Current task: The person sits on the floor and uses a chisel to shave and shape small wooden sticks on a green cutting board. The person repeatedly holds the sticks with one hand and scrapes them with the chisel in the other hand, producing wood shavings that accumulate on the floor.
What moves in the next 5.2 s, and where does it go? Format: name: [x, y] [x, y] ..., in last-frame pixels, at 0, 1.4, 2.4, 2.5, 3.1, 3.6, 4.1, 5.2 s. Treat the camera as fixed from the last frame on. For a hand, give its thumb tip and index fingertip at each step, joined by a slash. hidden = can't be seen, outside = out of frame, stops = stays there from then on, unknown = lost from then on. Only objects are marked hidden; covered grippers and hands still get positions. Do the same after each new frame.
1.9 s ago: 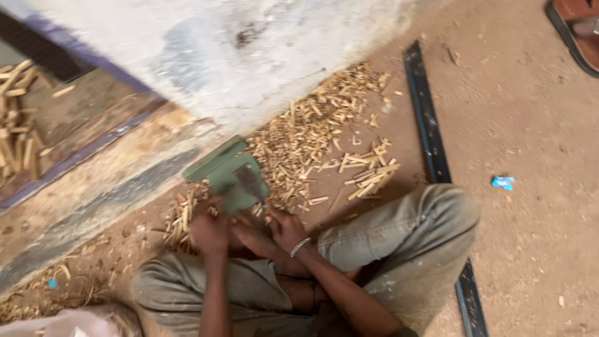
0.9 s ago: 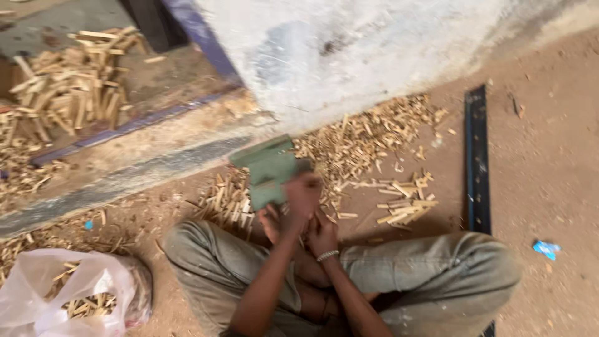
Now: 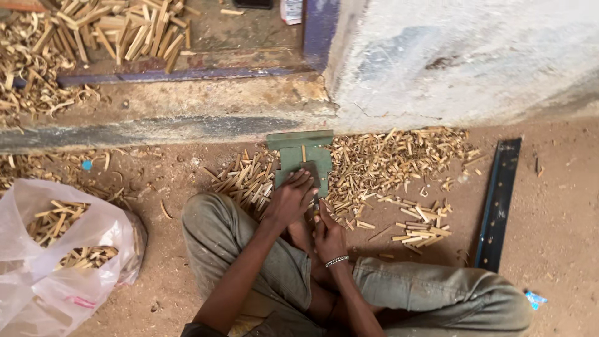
wide chisel with yellow handle: [315, 198] [313, 196] [320, 201] [316, 199] [315, 195] [322, 188] [315, 200] [322, 197]
small wooden stick: [303, 154] [303, 154] [300, 155] [301, 152] [301, 152] [294, 155] [277, 182] hidden
left hand: [314, 190]/[310, 179] [316, 186]/[309, 170] [295, 148]/[294, 153] [299, 169]/[304, 167] [316, 189]/[314, 176] [300, 154]/[297, 151] [279, 191]/[272, 180] [301, 159]/[296, 156]
right hand: [318, 217]/[322, 200] [315, 210]/[319, 194] [324, 222]/[325, 205] [320, 218]/[323, 202] [317, 210]/[319, 193] [325, 204]/[327, 191] [316, 218]/[319, 204] [316, 223]/[327, 203]

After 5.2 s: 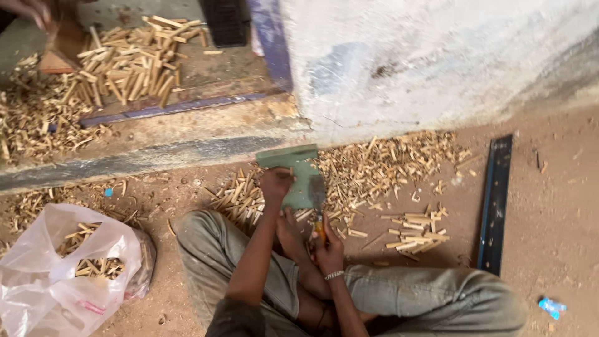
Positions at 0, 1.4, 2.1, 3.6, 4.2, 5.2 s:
wide chisel with yellow handle: [319, 208] [315, 198] [330, 203] [314, 207] [321, 193] [306, 213]
small wooden stick: [291, 173] [302, 166] [298, 163] [299, 169] [294, 171] hidden
left hand: [297, 173]/[293, 171] [314, 185]/[310, 178] [301, 165]/[299, 164] [314, 202]/[310, 191] [297, 172]/[299, 161] [416, 227]/[420, 215]
right hand: [315, 233]/[325, 213] [319, 217]/[321, 201] [331, 226]/[337, 209] [320, 226]/[322, 211] [323, 214]/[326, 200] [303, 229]/[310, 211]

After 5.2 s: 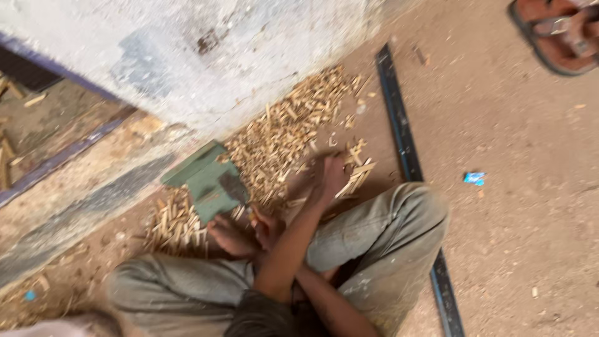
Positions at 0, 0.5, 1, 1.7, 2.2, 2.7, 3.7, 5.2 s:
wide chisel with yellow handle: [246, 205] [254, 203] [265, 197] [263, 204] [250, 182] [269, 189] [262, 203] [260, 188]
small wooden stick: hidden [247, 184] [208, 174] [194, 170] [194, 170] [210, 166] [229, 167] [206, 211]
left hand: [349, 166]/[348, 153] [258, 178]/[254, 174] [214, 159]/[207, 158] [260, 198]/[249, 185] [243, 169]/[235, 159] [232, 160]/[230, 164] [261, 201]/[255, 188] [216, 216]/[209, 208]
right hand: [251, 220]/[250, 201] [260, 222]/[259, 203] [276, 218]/[276, 199] [273, 220]/[270, 204] [255, 193]/[253, 178] [280, 208]/[277, 190] [274, 222]/[277, 221] [269, 207]/[268, 190]

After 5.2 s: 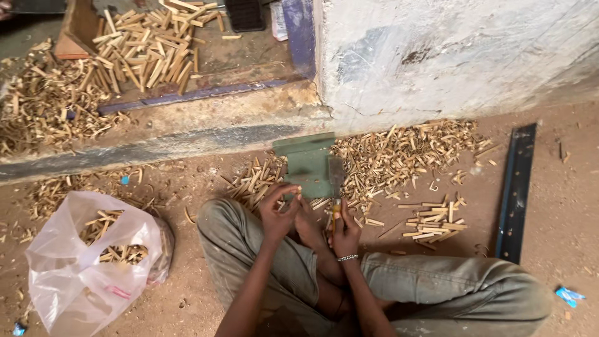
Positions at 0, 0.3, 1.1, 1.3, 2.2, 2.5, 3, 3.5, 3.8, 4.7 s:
wide chisel with yellow handle: [337, 194] [324, 195] [321, 199] [320, 197] [327, 195] [335, 197] [331, 204] [334, 206] [334, 201] [342, 195]
small wooden stick: hidden hidden hidden [432, 209] [308, 157] [312, 156] [316, 158] stops
left hand: [297, 198]/[296, 189] [270, 184]/[264, 173] [421, 216]/[426, 210] [425, 211]/[426, 207] [307, 161]/[305, 158] [310, 153]/[307, 154] [332, 198]/[329, 184] [332, 195]/[332, 184] [332, 184]/[331, 175] [322, 155]/[320, 154]
right hand: [337, 215]/[342, 199] [327, 218]/[331, 201] [319, 218]/[326, 200] [320, 219]/[326, 201] [329, 215]/[332, 200] [337, 216]/[340, 200] [336, 227]/[338, 208] [337, 226]/[337, 218] [335, 216]/[340, 200] [345, 216]/[348, 199]

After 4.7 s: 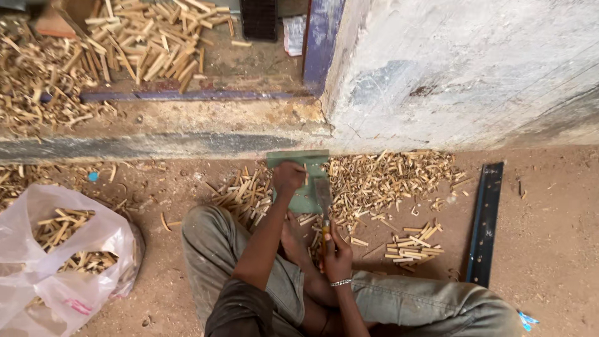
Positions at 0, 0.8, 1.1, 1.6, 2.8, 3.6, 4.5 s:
wide chisel with yellow handle: [326, 213] [319, 214] [312, 205] [323, 218] [322, 228] [318, 222] [313, 208]
left hand: [307, 172]/[304, 170] [320, 209]/[312, 193] [313, 193]/[311, 181] [321, 215]/[319, 202] [324, 230]/[323, 213] [324, 222]/[322, 205] [318, 203]/[319, 189]
right hand: [327, 235]/[330, 218] [320, 229]/[324, 216] [312, 213]/[316, 201] [327, 240]/[328, 223] [328, 249]/[328, 232] [324, 239]/[327, 224] [315, 219]/[318, 204]

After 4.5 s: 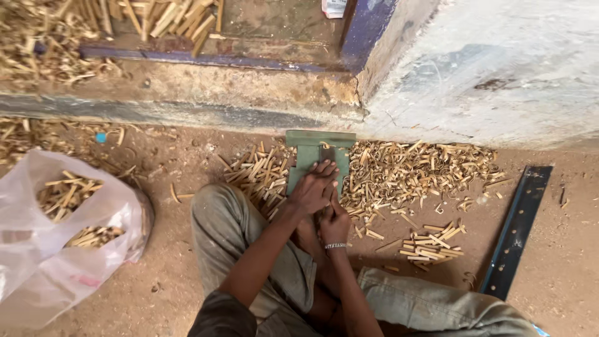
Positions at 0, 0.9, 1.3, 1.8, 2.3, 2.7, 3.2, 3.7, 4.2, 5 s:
wide chisel with yellow handle: [328, 189] [329, 191] [319, 193] [318, 195] [342, 197] [333, 199] [328, 204] [327, 185] [350, 202] [330, 204]
small wooden stick: [326, 146] [293, 184] hidden hidden hidden hidden hidden hidden hidden hidden
small wooden stick: hidden hidden hidden [429, 228] [318, 147] [325, 151] stops
left hand: [334, 184]/[336, 168] [289, 189]/[290, 178] [362, 210]/[364, 201] [421, 235]/[425, 228] [324, 148]/[315, 143] [327, 172]/[328, 166] [331, 200]/[325, 182] [332, 168]/[327, 159] [325, 150]/[321, 148] [328, 198]/[322, 184]
right hand: [329, 201]/[334, 185] [326, 214]/[331, 198] [314, 218]/[324, 200] [313, 219]/[323, 201] [337, 219]/[346, 202] [331, 226]/[340, 208] [329, 226]/[337, 211] [328, 199]/[334, 184] [348, 226]/[354, 209] [328, 224]/[335, 209]

